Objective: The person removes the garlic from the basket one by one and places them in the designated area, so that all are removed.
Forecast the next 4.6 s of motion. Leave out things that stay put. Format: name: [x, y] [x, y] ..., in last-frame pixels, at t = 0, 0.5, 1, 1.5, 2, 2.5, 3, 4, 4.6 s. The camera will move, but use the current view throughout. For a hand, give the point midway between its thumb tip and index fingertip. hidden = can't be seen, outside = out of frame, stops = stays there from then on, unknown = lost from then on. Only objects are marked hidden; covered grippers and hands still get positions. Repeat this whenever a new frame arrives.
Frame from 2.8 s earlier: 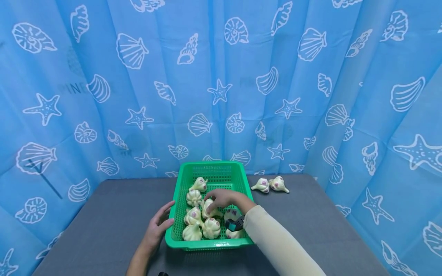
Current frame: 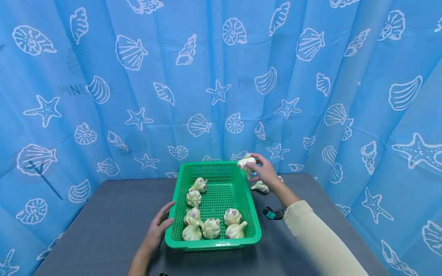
white garlic bulb: [247, 164] [261, 166] [273, 171] [283, 174] [291, 180] [300, 186] [301, 191] stops
right hand: [252, 158] [268, 160] [279, 165] [290, 171] [297, 176] [306, 183] [309, 189] [312, 200] [309, 200]

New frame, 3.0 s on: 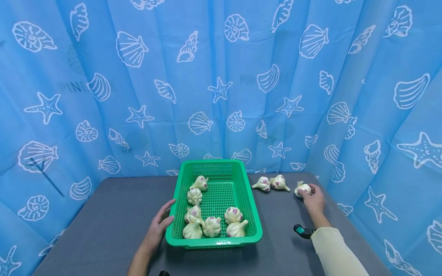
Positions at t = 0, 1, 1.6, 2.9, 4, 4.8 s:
white garlic bulb: [303, 190] [301, 191] [300, 189] [295, 183] stops
right hand: [311, 189] [314, 200] [311, 199] [304, 193] [299, 188] [285, 171]

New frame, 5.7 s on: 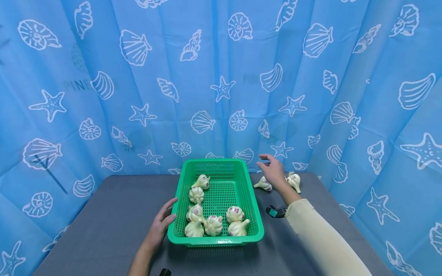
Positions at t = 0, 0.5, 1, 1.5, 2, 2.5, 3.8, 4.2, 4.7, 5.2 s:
white garlic bulb: [196, 195] [196, 195] [196, 195] [196, 195] [196, 195] [196, 195] [197, 200] [199, 201] [201, 203] [203, 203]
right hand: [262, 159] [248, 160] [237, 163] [227, 169] [220, 175] [210, 182] [200, 199] stops

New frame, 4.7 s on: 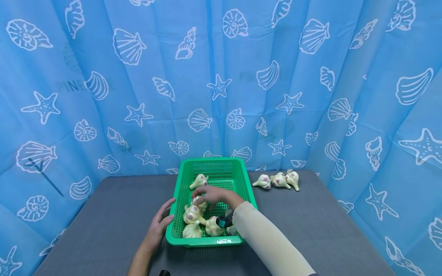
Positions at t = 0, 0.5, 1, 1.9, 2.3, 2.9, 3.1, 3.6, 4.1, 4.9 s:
white garlic bulb: [200, 203] [201, 203] [205, 196] [217, 187] [227, 185] [241, 181] [246, 180] [260, 184] [267, 191] [270, 196]
right hand: [197, 201] [199, 201] [203, 192] [218, 183] [229, 181] [244, 176] [251, 175] [266, 177] [272, 186] [274, 191]

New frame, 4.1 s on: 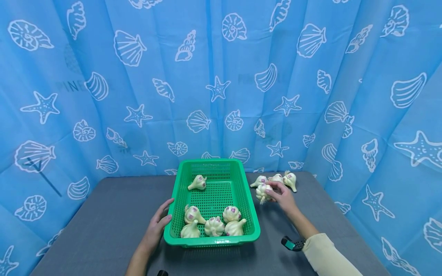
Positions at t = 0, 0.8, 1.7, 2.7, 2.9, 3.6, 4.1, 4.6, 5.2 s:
white garlic bulb: [264, 192] [268, 198] [267, 199] [267, 196] [266, 195] [264, 197] [259, 199] [255, 198] [260, 201]
right hand: [270, 187] [272, 192] [269, 193] [271, 191] [271, 190] [272, 188] [269, 188] [258, 193] [258, 199]

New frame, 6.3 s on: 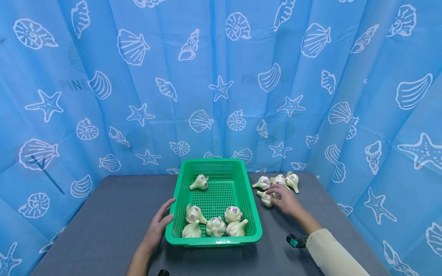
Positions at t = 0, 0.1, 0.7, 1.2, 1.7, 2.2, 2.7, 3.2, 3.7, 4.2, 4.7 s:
right hand: [272, 197] [272, 197] [269, 197] [269, 195] [268, 186] [260, 173] [243, 168] [224, 171] [211, 181] [202, 193] [195, 205]

